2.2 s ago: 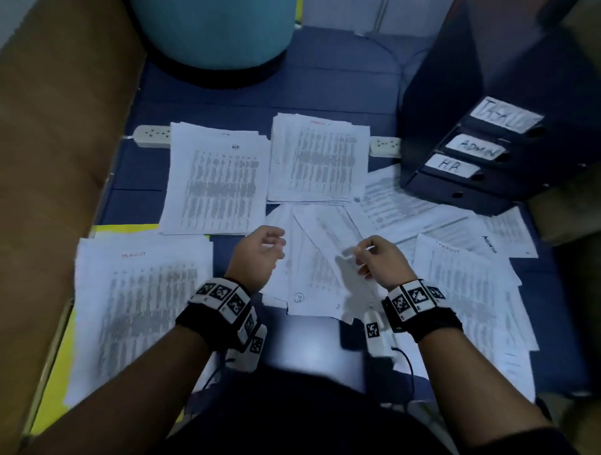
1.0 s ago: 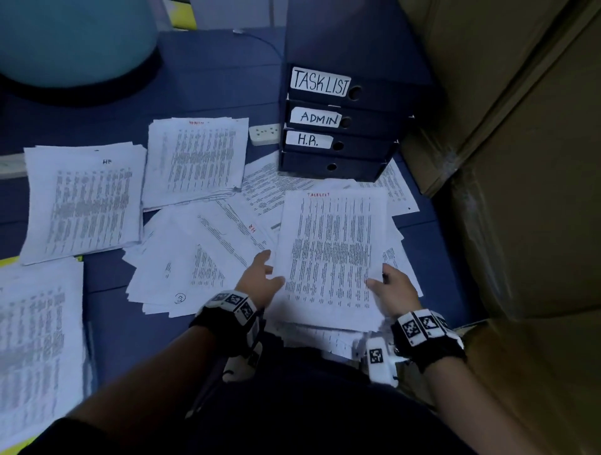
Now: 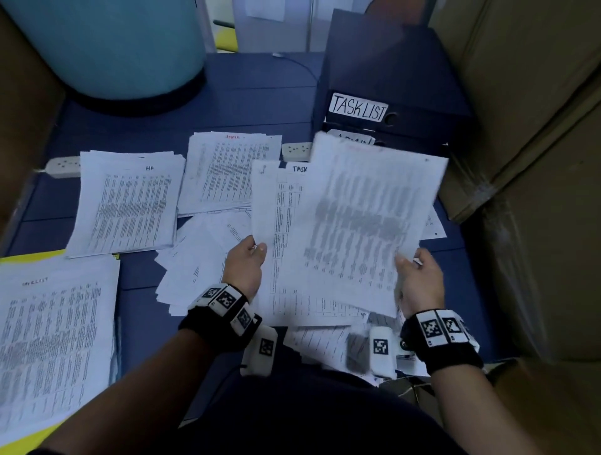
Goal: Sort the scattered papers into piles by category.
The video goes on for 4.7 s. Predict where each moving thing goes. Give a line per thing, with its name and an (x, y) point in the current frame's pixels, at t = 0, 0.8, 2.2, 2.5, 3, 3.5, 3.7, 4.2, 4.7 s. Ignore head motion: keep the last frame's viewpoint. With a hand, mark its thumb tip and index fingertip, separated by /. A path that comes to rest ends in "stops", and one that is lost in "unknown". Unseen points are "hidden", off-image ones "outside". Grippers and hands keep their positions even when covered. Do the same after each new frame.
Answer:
printed sheet with red TASKLIST heading: (364, 221) (311, 244) (51, 338) stops
printed sheet with black TASK heading: (282, 246) (246, 254) hidden hidden hidden hidden hidden hidden hidden
printed sheet with bold ADMIN heading: hidden hidden (351, 254) (351, 254) (351, 254) (373, 257) (354, 272) (300, 276) (293, 280)
printed sheet with sideways Admin label: hidden hidden hidden hidden (334, 221) (334, 221) (334, 221) (334, 221) (364, 238)
left hand: (261, 244)/(266, 255) (244, 254)/(243, 270) (6, 346)/(12, 325) (146, 286)/(156, 273) (305, 279)/(305, 259) (288, 263)/(283, 250) (298, 260)/(286, 243) (265, 264)/(264, 252) (257, 264)/(261, 257)
right hand: (397, 256)/(402, 261) (358, 262)/(353, 259) (106, 327)/(124, 328) (239, 289)/(248, 293) (364, 282)/(368, 294) (392, 284)/(394, 280) (381, 299)/(371, 288) (355, 281)/(354, 275) (374, 258)/(405, 242)

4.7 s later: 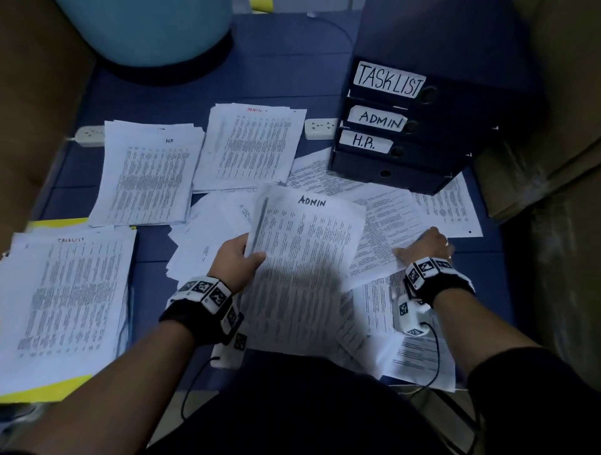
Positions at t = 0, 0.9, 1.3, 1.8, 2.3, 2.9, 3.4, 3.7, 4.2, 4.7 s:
printed sheet with bold ADMIN heading: (300, 270) (306, 268) (284, 262) (278, 259) (274, 260) (268, 259) (262, 243) (248, 243) (259, 224) (258, 203)
printed sheet with sideways Admin label: (385, 230) (354, 187) (330, 177) (324, 174) (312, 174) (387, 176) (414, 200) (382, 183) (325, 155) (276, 92)
printed sheet with small Admin label: hidden hidden hidden hidden hidden (260, 178) (268, 163) (280, 180) (274, 159) (242, 109)
left hand: (262, 251)/(266, 244) (267, 241)/(270, 223) (235, 241)/(236, 238) (226, 239)/(227, 234) (225, 239)/(225, 230) (218, 240)/(217, 231) (209, 239)/(206, 238) (191, 230)/(196, 224) (204, 215)/(195, 199) (195, 207)/(192, 195)
right hand: (394, 252)/(431, 238) (384, 241)/(399, 215) (347, 242)/(341, 227) (357, 222)/(347, 224) (340, 230)/(343, 213) (420, 209)/(428, 210) (472, 221)/(470, 214) (428, 198)/(421, 191) (340, 199)/(334, 194) (308, 202)/(312, 183)

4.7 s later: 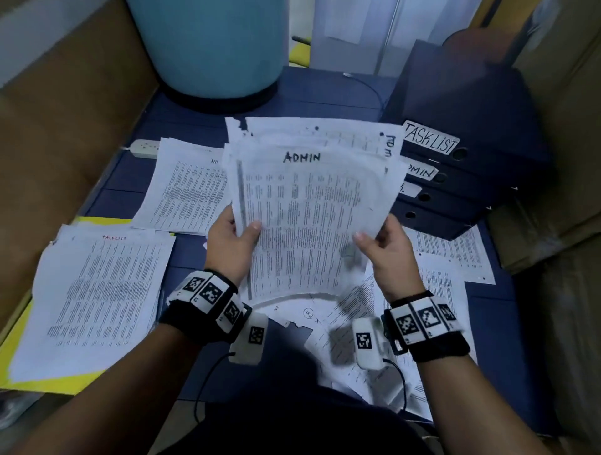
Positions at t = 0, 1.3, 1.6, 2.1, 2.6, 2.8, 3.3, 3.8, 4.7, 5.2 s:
printed sheet with bold ADMIN heading: (302, 225) (282, 205) (282, 166) (281, 175) stops
printed sheet with red HR heading: hidden (344, 202) (344, 202) (344, 202) (344, 202) (352, 208) (372, 241) (392, 251) (346, 266) (335, 267)
hole-punched sheet with red HR heading: hidden (423, 303) (423, 303) (423, 303) (423, 303) (423, 303) (423, 303) (423, 303) (420, 309) (441, 281)
left hand: (256, 221)/(256, 210) (237, 220)/(237, 215) (213, 210)/(214, 203) (231, 226)/(236, 217) (281, 263)/(283, 248) (286, 260)/(282, 246) (340, 244)/(324, 238) (339, 240)/(363, 239) (296, 252)/(300, 241) (286, 254)/(290, 243)
right hand: (357, 229)/(362, 213) (312, 235)/(322, 233) (312, 194)/(310, 190) (322, 222)/(331, 230) (341, 229)/(336, 242) (347, 242)/(346, 246) (347, 292)/(346, 293) (408, 265)/(429, 242) (432, 333)/(470, 331) (501, 299)/(498, 300)

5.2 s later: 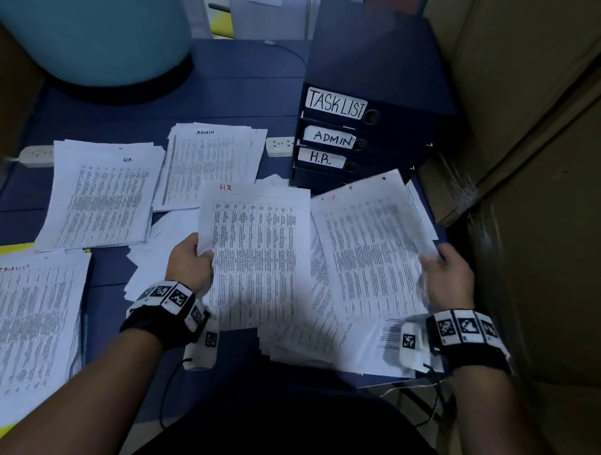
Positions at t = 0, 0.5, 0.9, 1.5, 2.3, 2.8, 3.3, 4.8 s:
printed sheet with red HR heading: (255, 257) (236, 260) (216, 256) (238, 251) (213, 245) (102, 235) (90, 193) (96, 195)
hole-punched sheet with red HR heading: (374, 249) (401, 227) (289, 249) (248, 253) (224, 246) (113, 236) hidden hidden
printed sheet with black TASK LIST heading: (319, 314) (319, 314) (319, 314) (319, 314) (319, 314) (319, 314) (319, 314) (333, 278)
left hand: (209, 251)/(213, 238) (188, 260)/(194, 249) (218, 253)/(224, 239) (191, 254)/(191, 240) (169, 258)/(165, 238) (56, 285)/(45, 262) outside (275, 290)/(265, 268)
right hand: (427, 256)/(424, 258) (451, 248)/(442, 249) (342, 256)/(339, 255) (336, 285)/(366, 279) (277, 256)/(284, 248) (164, 273)/(158, 267) (134, 229)/(147, 217) (364, 293)/(366, 281)

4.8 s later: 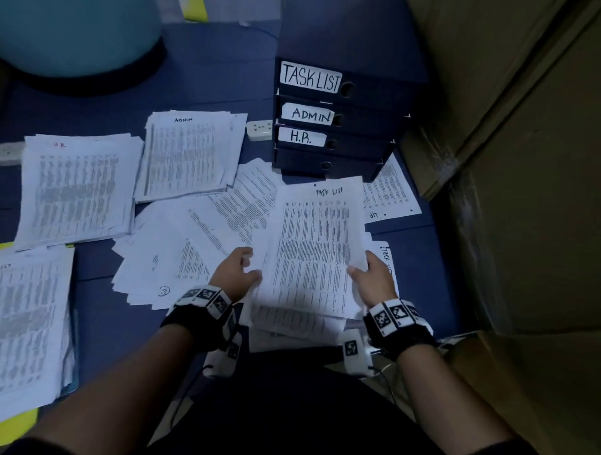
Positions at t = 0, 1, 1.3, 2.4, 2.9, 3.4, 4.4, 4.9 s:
printed sheet with black TASK LIST heading: (315, 249) (226, 252) (232, 249) (118, 283) (47, 317) (17, 323) stops
printed sheet with black TASK LIST heading: (299, 321) (311, 273) (315, 253) (66, 305) outside hidden hidden hidden
hole-punched sheet with red TASKLIST heading: (285, 306) (285, 306) (285, 306) (285, 306) (285, 306) (285, 306) (330, 279) (264, 267)
printed sheet with black TASK LIST corner label: (385, 261) (385, 261) (385, 261) (385, 261) (385, 261) (385, 261) (325, 273) (280, 261)
left hand: (262, 270)/(252, 250) (167, 264)/(169, 252) (173, 259)/(174, 249) outside outside (115, 275)/(125, 261) (250, 263)/(250, 246) (227, 252)/(232, 223)
right hand: (350, 267)/(352, 256) (328, 299)/(362, 282) (350, 262)/(360, 251) (134, 295)/(145, 303) (51, 327)/(50, 335) (217, 272)/(224, 278) (401, 255)/(391, 255) (313, 201)/(307, 203)

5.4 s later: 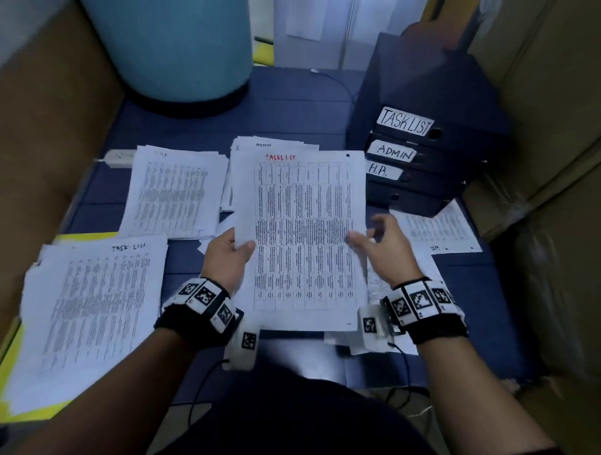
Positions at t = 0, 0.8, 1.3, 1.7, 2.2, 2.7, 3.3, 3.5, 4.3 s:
hole-punched sheet with red TASKLIST heading: (300, 239) (378, 197) (336, 212) (272, 249) (208, 268) (139, 298) (106, 302) stops
printed sheet with black TASK LIST corner label: (297, 241) (266, 234) (242, 236) (192, 253) (136, 273) (39, 312) hidden hidden hidden
hole-punched sheet with small black TASK LIST heading: hidden hidden (416, 293) (416, 293) (416, 293) (416, 293) (416, 293) (380, 299) (383, 271)
left hand: (253, 242)/(257, 230) (220, 229)/(233, 234) (221, 231)/(232, 238) (195, 237)/(208, 239) (114, 295)/(115, 277) (20, 329)/(13, 311) (262, 269)/(268, 259) (322, 276)/(329, 267) (354, 261)/(347, 228)
right hand: (349, 231)/(369, 218) (407, 231)/(402, 225) (377, 236)/(374, 239) (315, 249)/(315, 256) (226, 270)/(225, 274) (145, 299)/(148, 304) (345, 282)/(352, 290) (413, 299)/(428, 299) (465, 258)/(476, 258)

